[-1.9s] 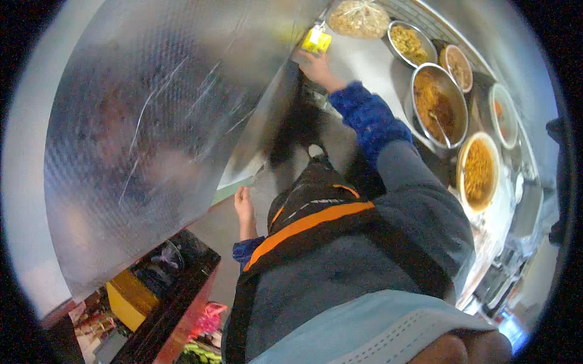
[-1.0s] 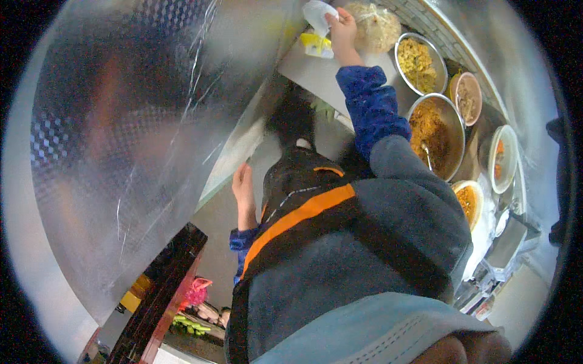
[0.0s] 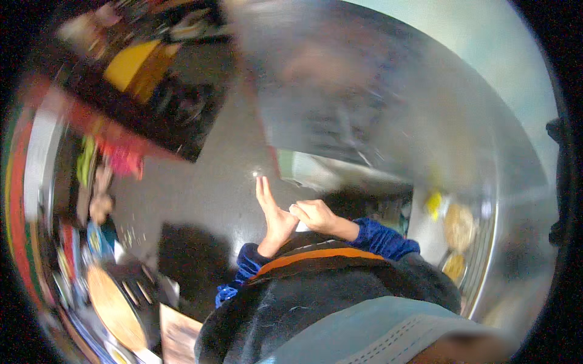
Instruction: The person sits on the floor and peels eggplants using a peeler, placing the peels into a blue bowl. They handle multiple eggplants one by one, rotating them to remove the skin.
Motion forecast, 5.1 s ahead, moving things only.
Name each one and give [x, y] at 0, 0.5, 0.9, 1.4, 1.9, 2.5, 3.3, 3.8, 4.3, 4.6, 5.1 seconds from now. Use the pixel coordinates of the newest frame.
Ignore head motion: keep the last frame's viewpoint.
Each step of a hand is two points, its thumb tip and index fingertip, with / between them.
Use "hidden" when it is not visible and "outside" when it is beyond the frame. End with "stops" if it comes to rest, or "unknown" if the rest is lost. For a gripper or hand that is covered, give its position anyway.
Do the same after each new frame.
white paper tissue: [295, 211] [210, 240] [157, 197] [122, 188] [100, 183] [78, 219] [74, 271] [73, 293] [71, 289] [69, 286] [79, 259]
left hand: [297, 201]/[263, 177] [205, 240]/[174, 248] [151, 224]/[169, 213] [105, 215]/[115, 197] [82, 211]/[91, 203] [81, 217]/[82, 216] [75, 272]/[74, 271] [76, 295]/[76, 295] [71, 289]/[72, 289] [70, 287]/[71, 286] [70, 277]/[72, 277]
right hand: [291, 209]/[295, 212] [204, 238]/[217, 243] [160, 192]/[161, 193] [116, 208]/[120, 205] [97, 179]/[100, 182] [80, 215]/[79, 220] [74, 268]/[76, 270] [71, 292]/[71, 293] [71, 288]/[72, 288] [69, 286]/[71, 286] [80, 260]/[81, 259]

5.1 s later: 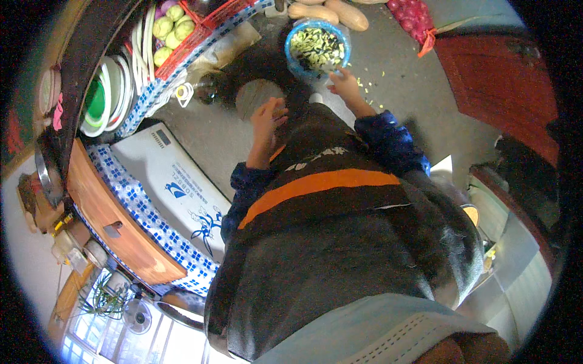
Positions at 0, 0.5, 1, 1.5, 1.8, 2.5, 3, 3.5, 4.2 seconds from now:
right hand: [328, 77]/[328, 74] [342, 85]/[340, 82] [355, 76]/[353, 77] [301, 26]/[305, 32] outside [295, 14]/[294, 12] [300, 35]/[308, 32] [277, 50]/[277, 49] [265, 57]/[266, 55]

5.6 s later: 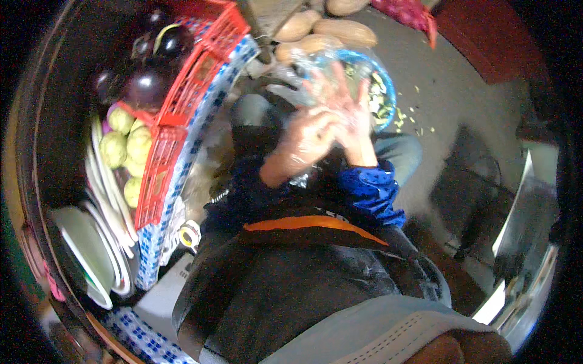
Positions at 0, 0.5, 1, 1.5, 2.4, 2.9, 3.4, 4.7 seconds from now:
metal peeler with red and white handle: hidden hidden [214, 46] [257, 72] [369, 96] [370, 93] [367, 104] [405, 103]
round eggplant: [174, 42] [174, 42] [174, 42] [174, 42] [175, 39] [175, 33] [178, 30] [252, 63]
left hand: [338, 128]/[338, 124] [254, 105]/[255, 103] [205, 72]/[219, 74] [228, 41]/[256, 42] [177, 32]/[168, 30] [169, 24]/[167, 37] [168, 20]/[171, 27] [192, 74]/[236, 35]
right hand: [368, 80]/[331, 63] [332, 76]/[327, 83] [208, 54]/[216, 50] [295, 89]/[299, 77] [387, 92]/[378, 89] [387, 89]/[380, 90] [385, 96]/[378, 98] [423, 104]/[408, 98]

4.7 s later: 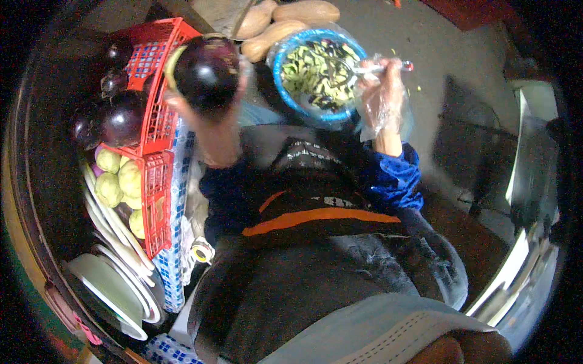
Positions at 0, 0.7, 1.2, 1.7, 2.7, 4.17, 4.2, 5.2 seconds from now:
metal peeler with red and white handle: [378, 68] [376, 110] [367, 97] [334, 83] [332, 89] [320, 87] [319, 89] [354, 68]
round eggplant: [207, 73] [316, 127] [309, 110] [296, 107] [290, 103] [294, 117] [295, 119] [292, 135]
left hand: [154, 101]/[184, 51] [288, 118]/[310, 102] [297, 111]/[297, 105] [284, 111]/[283, 102] [277, 111]/[277, 99] [273, 120]/[291, 105] [276, 120]/[294, 107] [264, 126]/[281, 124]
right hand: [397, 65]/[380, 62] [391, 101]/[378, 98] [368, 91]/[362, 90] [339, 73]/[334, 76] [332, 82]/[330, 84] [329, 69]/[325, 70] [321, 75]/[316, 78] [350, 62]/[353, 61]

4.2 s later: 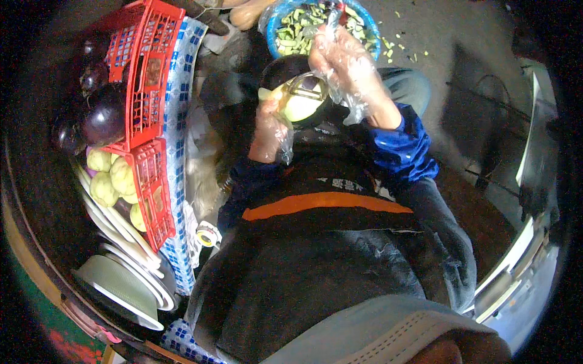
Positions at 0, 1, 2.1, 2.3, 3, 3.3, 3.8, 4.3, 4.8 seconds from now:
metal peeler with red and white handle: [322, 56] [360, 31] [325, 68] [330, 59] [330, 61] [373, 34] [352, 51] [391, 42] [338, 59]
round eggplant: [294, 90] [292, 106] [304, 112] [308, 114] [294, 104] [279, 101] [308, 95] [317, 86] [305, 87]
left hand: [272, 93]/[293, 76] [260, 100]/[279, 96] [276, 94]/[297, 96] [273, 95]/[296, 94] [261, 92]/[287, 82] [256, 88]/[278, 80] [277, 88]/[298, 82] [315, 95]/[314, 77] [307, 97]/[282, 73]
right hand: [324, 40]/[318, 44] [355, 26]/[358, 24] [331, 52]/[322, 51] [326, 41]/[319, 42] [334, 52]/[328, 45] [370, 32]/[366, 33] [332, 46]/[318, 49] [394, 29]/[379, 24] [349, 47]/[345, 49]

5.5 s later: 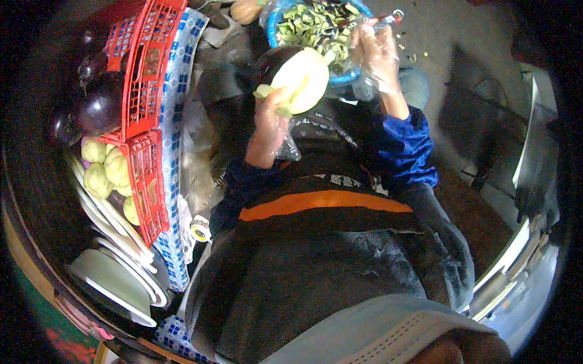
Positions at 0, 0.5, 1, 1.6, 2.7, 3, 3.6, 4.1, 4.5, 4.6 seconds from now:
metal peeler with red and white handle: [369, 35] [310, 56] [381, 36] [376, 39] [336, 38] [353, 43] [323, 60] [321, 59] [315, 63] [315, 55]
round eggplant: [292, 80] [294, 85] [291, 86] [288, 94] [298, 109] [301, 108] [312, 117] [317, 115] stops
left hand: [281, 88]/[283, 82] [297, 99]/[274, 65] [283, 103]/[279, 69] [256, 86]/[278, 75] [270, 84]/[310, 80] [275, 85]/[308, 85] [295, 100]/[316, 86] [297, 96]/[322, 81] [307, 102]/[322, 80] [305, 104]/[322, 80]
right hand: [364, 27]/[361, 25] [308, 40]/[301, 40] [383, 30]/[373, 28] [380, 32]/[370, 25] [337, 20]/[333, 22] [353, 33]/[340, 25] [330, 45]/[313, 40] [329, 42]/[313, 37] [320, 48]/[314, 47] [315, 38]/[310, 37]

